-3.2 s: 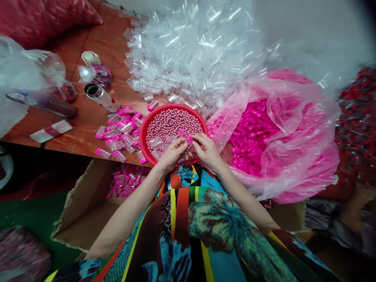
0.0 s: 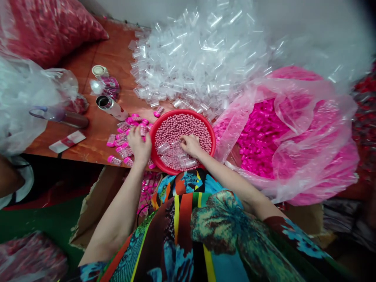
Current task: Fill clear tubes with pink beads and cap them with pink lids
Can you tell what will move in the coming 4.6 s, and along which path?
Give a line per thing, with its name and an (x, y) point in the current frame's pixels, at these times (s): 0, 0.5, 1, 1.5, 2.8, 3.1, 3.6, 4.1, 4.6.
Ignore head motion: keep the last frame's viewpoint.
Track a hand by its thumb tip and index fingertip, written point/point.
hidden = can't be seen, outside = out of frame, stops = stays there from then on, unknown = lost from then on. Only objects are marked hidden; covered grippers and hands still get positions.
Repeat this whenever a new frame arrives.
clear tube of pink beads: hidden (183, 145) (183, 138) (195, 144) (195, 150) (194, 151) stops
left hand: (149, 134)/(146, 126) (180, 143)/(183, 144) (188, 138)/(184, 132) (199, 145)/(196, 138) (195, 143)/(198, 149) (193, 144)/(197, 150) (193, 146)/(198, 149) (196, 149)/(196, 151) (198, 150)/(197, 152)
right hand: (182, 144)/(179, 142) (197, 146)/(194, 144) (240, 158)/(236, 155) (225, 156)/(224, 156) (202, 146)/(195, 141) (202, 145)/(197, 143) (201, 148)/(196, 147) (197, 145)/(195, 143) (199, 149)/(193, 147)

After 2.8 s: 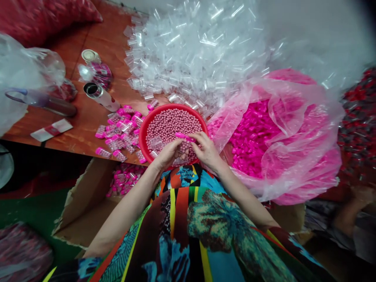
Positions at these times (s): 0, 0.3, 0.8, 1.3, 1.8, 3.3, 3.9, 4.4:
clear tube of pink beads: (184, 146) (184, 147) (184, 149) (183, 149) (183, 150) (184, 151) (137, 135) hidden
pink lid: (190, 139) (188, 140) (186, 142) (185, 140) (185, 142) (186, 144) (139, 129) hidden
left hand: (185, 140)/(188, 145) (184, 141)/(187, 147) (183, 143)/(189, 145) (186, 145)/(186, 147) (188, 146)/(187, 149) (189, 147)/(189, 153) (141, 132)/(145, 139) (158, 144)/(160, 143)
right hand: (192, 143)/(185, 137) (193, 142)/(187, 139) (191, 145)/(186, 144) (188, 141)/(185, 139) (189, 145)/(183, 144) (183, 156)/(184, 140) (167, 148)/(166, 143) (162, 138)/(161, 142)

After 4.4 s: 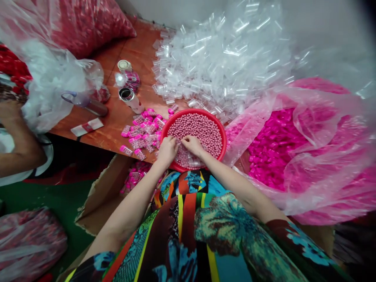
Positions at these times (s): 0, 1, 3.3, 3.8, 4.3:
clear tube of pink beads: hidden (177, 145) (203, 144) (208, 145) (211, 148)
left hand: (177, 145)/(180, 144) (179, 146)/(181, 144) (206, 148)/(207, 142) (206, 136)/(213, 142) (214, 148)/(217, 146)

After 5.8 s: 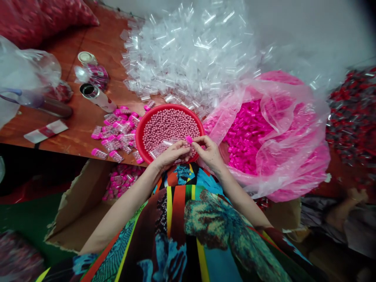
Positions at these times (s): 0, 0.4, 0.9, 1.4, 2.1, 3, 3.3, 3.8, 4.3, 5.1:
clear tube of pink beads: (187, 149) (188, 149) (186, 148) (182, 151) (184, 134) (191, 137) (191, 145) (184, 143) (184, 143) (183, 140)
pink lid: (189, 140) (189, 142) (189, 140) (185, 145) (189, 127) (193, 124) (195, 135) (187, 132) (187, 133) (183, 131)
left hand: (193, 149)/(190, 149) (190, 147)/(188, 147) (185, 146)/(184, 146) (182, 146)/(183, 148) (185, 138)/(185, 129) (199, 133)/(199, 127) (198, 140)/(199, 140) (194, 137)/(193, 139) (190, 139)/(189, 137) (188, 137)/(188, 137)
right hand: (192, 142)/(192, 141) (193, 144)/(188, 143) (192, 145)/(186, 143) (188, 146)/(184, 146) (194, 130)/(189, 127) (200, 128)/(193, 124) (202, 139)/(187, 129) (194, 139)/(178, 132) (183, 147)/(179, 125) (179, 144)/(179, 122)

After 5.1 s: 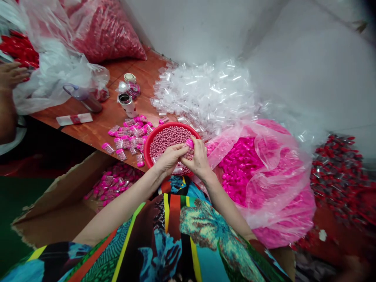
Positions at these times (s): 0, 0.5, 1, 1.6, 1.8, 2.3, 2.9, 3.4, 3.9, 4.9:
clear tube of pink beads: (187, 150) (177, 162) (136, 136) hidden hidden hidden hidden hidden hidden hidden
pink lid: (190, 143) (177, 154) (139, 131) hidden hidden hidden hidden hidden hidden hidden
clear tube of pink beads: hidden hidden hidden (180, 152) (182, 154) (172, 150) (180, 146) (185, 148) (185, 154) (190, 162)
right hand: (183, 154)/(188, 137) (173, 167)/(176, 151) (178, 153)/(175, 151) (181, 150)/(182, 149) (185, 145)/(183, 151) (182, 155)/(179, 154) (188, 159)/(185, 157) (191, 149)/(188, 146) (221, 157)/(220, 152) (213, 167)/(214, 166)

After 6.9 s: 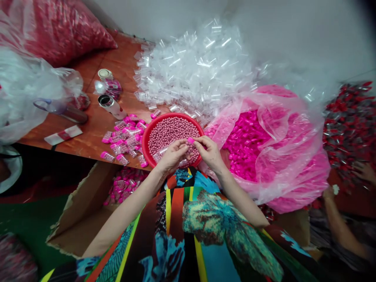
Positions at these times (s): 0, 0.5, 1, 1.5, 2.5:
clear tube of pink beads: (187, 148) (188, 148) (186, 148) (183, 150) (163, 145)
pink lid: (190, 141) (190, 142) (189, 142) (187, 144) (166, 140)
left hand: (191, 146)/(190, 143) (191, 146)/(189, 143) (191, 145)/(187, 143) (189, 146)/(187, 144) (167, 142)/(167, 139)
right hand: (194, 142)/(190, 142) (194, 145)/(188, 145) (194, 146)/(186, 142) (195, 144)/(197, 134) (179, 158)/(181, 143)

